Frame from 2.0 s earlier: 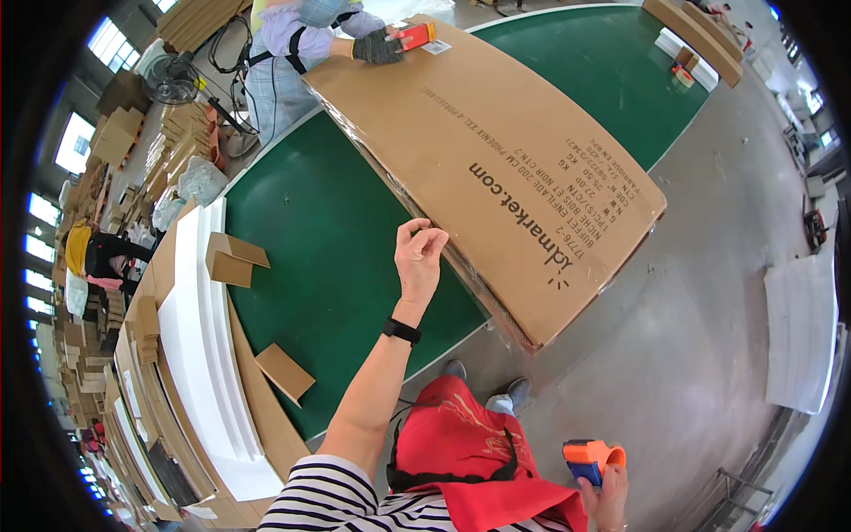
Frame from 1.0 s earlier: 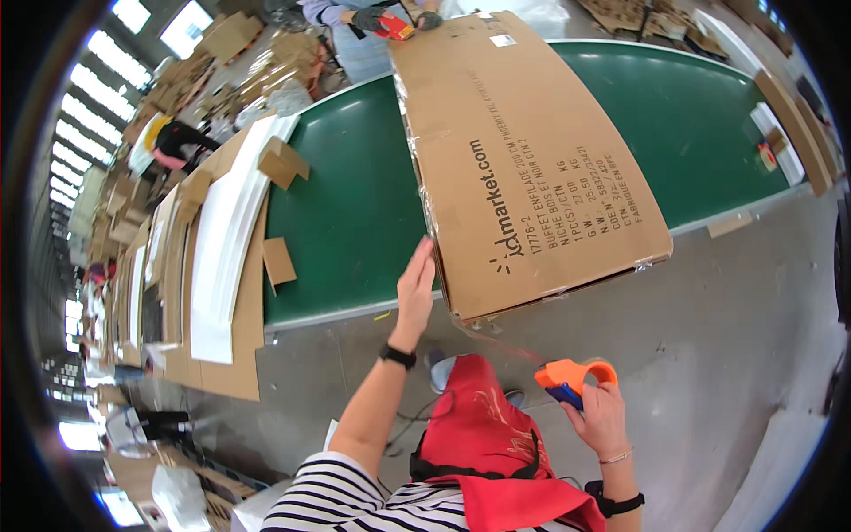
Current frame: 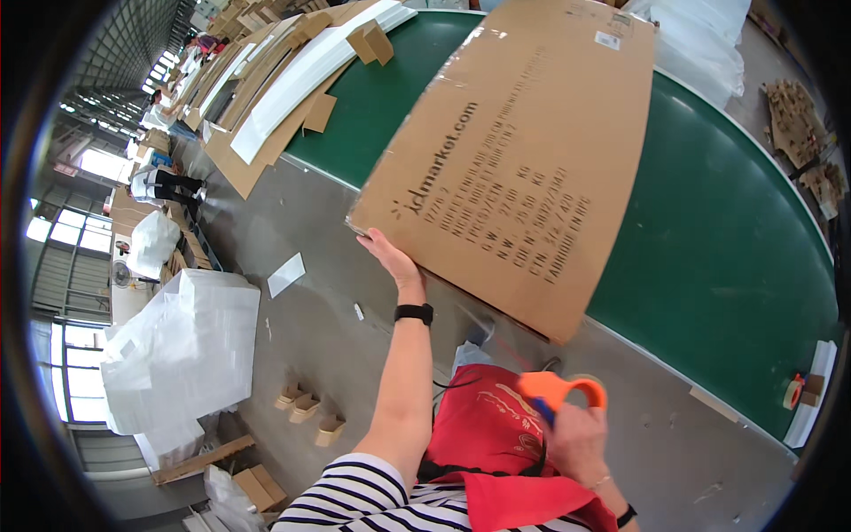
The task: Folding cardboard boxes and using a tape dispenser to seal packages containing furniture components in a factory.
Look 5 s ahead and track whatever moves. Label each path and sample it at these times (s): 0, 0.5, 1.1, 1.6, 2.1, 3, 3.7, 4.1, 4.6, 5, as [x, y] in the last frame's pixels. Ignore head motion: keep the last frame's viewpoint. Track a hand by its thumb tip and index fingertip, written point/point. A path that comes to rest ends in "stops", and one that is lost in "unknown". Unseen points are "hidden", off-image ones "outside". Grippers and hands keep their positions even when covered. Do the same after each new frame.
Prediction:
large printed cardboard box: [512, 160] [535, 149] [529, 134] [539, 154] [539, 154] [516, 143] [556, 149] [415, 40] stops
blue and orange tape dispenser: [556, 395] [643, 302] [657, 272] [528, 373] [344, 337] [320, 283] [298, 261] [285, 249] [260, 207] [257, 206]
folded cardboard corner protector: [319, 113] [319, 113] [319, 113] [319, 113] [319, 113] [319, 113] [319, 113] [319, 113] [356, 124] [336, 101]
left hand: [370, 230]/[367, 231] [577, 342]/[550, 285] [596, 275]/[575, 225] [504, 424]/[501, 393] [345, 365]/[347, 357] [320, 300]/[318, 306] [293, 275]/[297, 278] [279, 259]/[282, 262] [256, 215]/[262, 217] [251, 215]/[256, 217]
right hand: [542, 420]/[560, 420] [633, 318]/[649, 321] [666, 270]/[656, 285] [542, 391]/[527, 370] [389, 358]/[395, 340] [413, 256]/[423, 238] [460, 249]/[471, 248] [342, 194]/[359, 192] [380, 143]/[380, 148] [376, 111]/[373, 112]

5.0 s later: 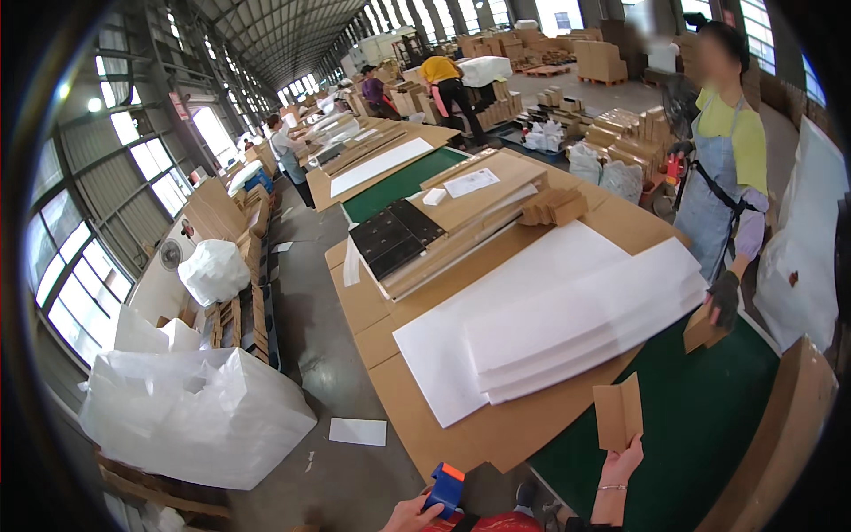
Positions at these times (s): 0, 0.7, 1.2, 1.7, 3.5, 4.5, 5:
blue and orange tape dispenser: [445, 489] [318, 444] [308, 359] [305, 263] [363, 213] stops
folded cardboard corner protector: [618, 412] [400, 415] [359, 316] [336, 262] [392, 208] [384, 205] [384, 205]
left hand: [439, 505]/[440, 503] [325, 456]/[329, 452] [310, 376]/[315, 371] [307, 272]/[312, 273] [387, 225]/[391, 225] [475, 346]/[489, 337] [489, 343]/[486, 350]
right hand: [641, 432]/[632, 426] [437, 401]/[424, 402] [390, 314]/[383, 312] [365, 275]/[371, 268] [348, 320]/[357, 325] [514, 386]/[539, 424] [502, 370]/[528, 406]

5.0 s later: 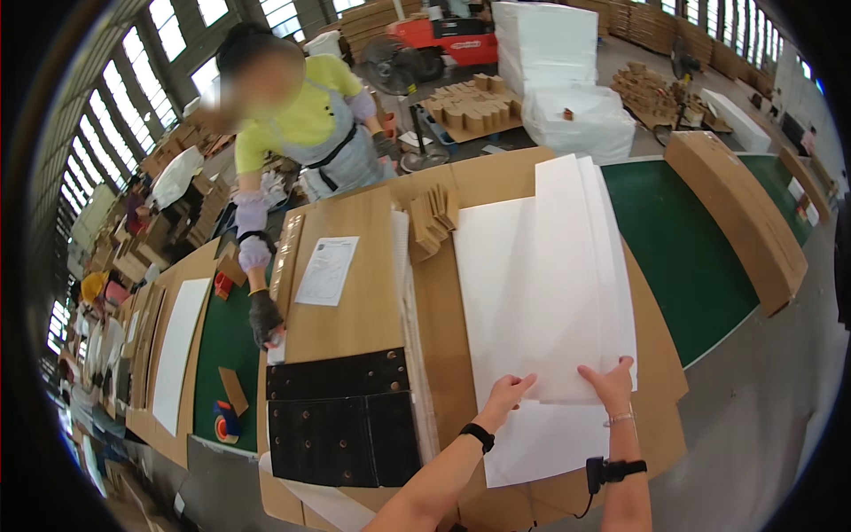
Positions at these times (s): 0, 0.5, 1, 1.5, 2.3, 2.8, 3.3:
long white foam strip: [569, 273] [516, 332] [326, 365] [216, 352] [255, 352] [260, 346] [263, 346]
long white foam strip: [605, 273] [590, 305] [539, 341] [528, 341] [457, 347] [452, 345] [446, 305]
left hand: [536, 375]/[525, 385] [470, 435]/[462, 429] [263, 497]/[260, 480] [242, 504]/[237, 492] [280, 445]/[270, 437] [289, 444]/[279, 427] [290, 444]/[287, 427]
right hand: [581, 370]/[620, 358] [558, 423]/[575, 421] [547, 434]/[574, 418] [539, 446]/[564, 436] [481, 476]/[502, 464] [475, 473]/[493, 461] [483, 431]/[502, 414]

